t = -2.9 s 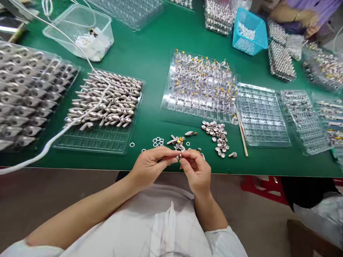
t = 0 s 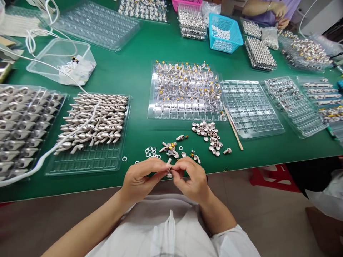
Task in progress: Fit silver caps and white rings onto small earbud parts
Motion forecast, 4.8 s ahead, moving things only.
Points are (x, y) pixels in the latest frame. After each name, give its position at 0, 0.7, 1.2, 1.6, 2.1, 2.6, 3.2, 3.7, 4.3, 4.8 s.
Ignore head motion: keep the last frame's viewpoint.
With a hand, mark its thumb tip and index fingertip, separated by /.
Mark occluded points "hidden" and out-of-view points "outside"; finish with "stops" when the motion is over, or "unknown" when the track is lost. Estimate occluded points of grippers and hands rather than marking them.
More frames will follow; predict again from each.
left hand: (165, 171)/(171, 169) (165, 173)/(169, 172) (165, 173)/(172, 170) (168, 168)/(171, 164) (172, 164)/(171, 161) (172, 167)/(172, 163) (174, 169)/(172, 166) (172, 168)/(172, 165) (170, 167)/(172, 164) (171, 173)/(176, 170)
right hand: (174, 173)/(172, 171) (174, 176)/(169, 174) (174, 174)/(173, 174) (176, 174)/(173, 169) (177, 170)/(176, 166) (179, 168)/(179, 167) (177, 169)/(174, 169) (175, 167)/(172, 168) (176, 166)/(172, 168) (177, 172)/(176, 174)

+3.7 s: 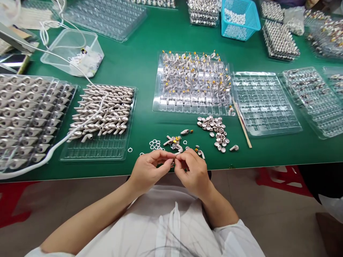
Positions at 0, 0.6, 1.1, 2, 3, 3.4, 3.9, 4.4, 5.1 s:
silver earbud with cap: (175, 159) (173, 160) (176, 166) (179, 166) (177, 163) (177, 164) stops
left hand: (175, 162)/(176, 158) (173, 161)/(176, 157) (174, 167)/(179, 164) (178, 166)/(181, 161) (174, 165)/(180, 160) (171, 165)/(177, 164) (169, 168)/(177, 166) stops
right hand: (179, 161)/(176, 162) (179, 160)/(175, 161) (180, 166)/(179, 168) (183, 164)/(182, 164) (179, 168)/(180, 161) (179, 170)/(180, 162) (181, 169)/(180, 163) (180, 169)/(179, 164) (180, 171)/(176, 170)

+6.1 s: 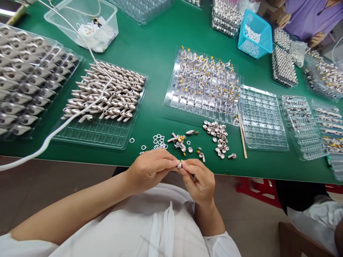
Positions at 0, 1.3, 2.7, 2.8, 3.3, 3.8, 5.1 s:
right hand: (183, 171)/(180, 168) (181, 170)/(179, 166) (180, 167)/(176, 157) (180, 167)/(176, 156) (181, 168)/(177, 155) (180, 169)/(178, 157) (178, 167)/(173, 158)

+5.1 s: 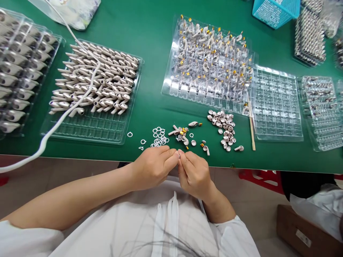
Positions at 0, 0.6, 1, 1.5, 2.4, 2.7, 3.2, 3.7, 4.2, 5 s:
silver earbud with cap: (178, 155) (183, 155) (183, 156) (183, 156) (185, 158) (185, 159) (184, 158) (182, 155) (185, 149) (183, 149)
left hand: (172, 160)/(178, 164) (174, 159)/(184, 159) (175, 158)/(184, 160) (174, 157)/(187, 159) (173, 160)/(190, 159) (173, 162)/(189, 161) (174, 166)/(189, 161) (175, 163)/(185, 161) (174, 154)/(187, 152) (184, 156)/(183, 149)
right hand: (181, 163)/(175, 153) (185, 162)/(180, 151) (185, 163)/(181, 151) (185, 162)/(181, 148) (186, 163)/(180, 149) (187, 166)/(182, 152) (183, 165)/(179, 155) (183, 163)/(178, 153) (186, 157)/(180, 146) (187, 159)/(182, 148)

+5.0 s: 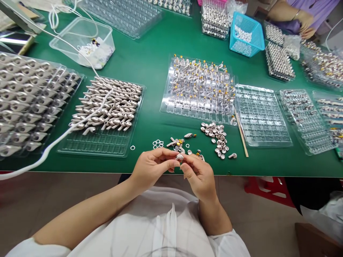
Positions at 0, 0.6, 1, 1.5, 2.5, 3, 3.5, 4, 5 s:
silver earbud with cap: (180, 157) (176, 163) (120, 151) (75, 142) (79, 133) (85, 133) (81, 134) (78, 132) (89, 140)
left hand: (181, 162)/(179, 157) (175, 169)/(176, 164) (118, 153)/(121, 153) (70, 146)/(74, 143) (73, 136)/(82, 132) (78, 134)/(87, 132) (71, 139)/(76, 136) (72, 136)/(76, 132) (80, 133)/(83, 131)
right hand: (183, 166)/(179, 156) (179, 168)/(171, 162) (170, 172)/(159, 159) (160, 173)/(147, 165) stops

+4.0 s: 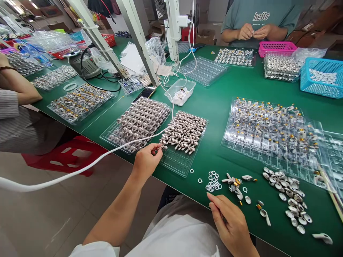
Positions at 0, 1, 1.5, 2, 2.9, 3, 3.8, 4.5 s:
silver earbud with cap: (163, 147) (166, 155) (166, 155) (166, 155) (167, 153) (167, 152) (168, 148) (168, 147)
left hand: (160, 149)/(161, 147) (164, 148)/(164, 146) (164, 147)/(163, 147) (163, 148)/(163, 146) (165, 157)/(164, 159) (165, 156)/(165, 157) (166, 150)/(168, 151) (167, 150)/(168, 150)

